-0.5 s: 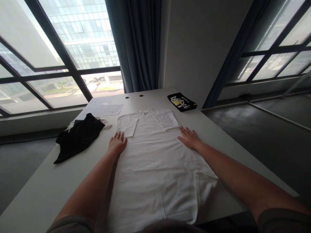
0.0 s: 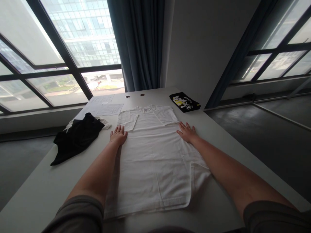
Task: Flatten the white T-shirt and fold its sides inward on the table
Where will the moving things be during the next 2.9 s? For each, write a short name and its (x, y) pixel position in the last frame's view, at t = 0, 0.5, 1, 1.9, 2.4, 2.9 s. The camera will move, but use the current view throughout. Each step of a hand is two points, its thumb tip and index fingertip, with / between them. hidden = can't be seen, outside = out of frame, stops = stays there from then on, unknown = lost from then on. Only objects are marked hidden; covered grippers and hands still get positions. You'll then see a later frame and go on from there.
left hand: (126, 132)/(123, 127) (126, 131)/(123, 126) (131, 157)/(129, 147) (115, 193)/(117, 176) (122, 186)/(123, 176) (148, 191)/(149, 175)
right hand: (177, 130)/(179, 124) (186, 136)/(187, 129) (188, 159)/(183, 156) (188, 181)/(183, 167) (185, 178)/(180, 163) (184, 158)/(186, 148)

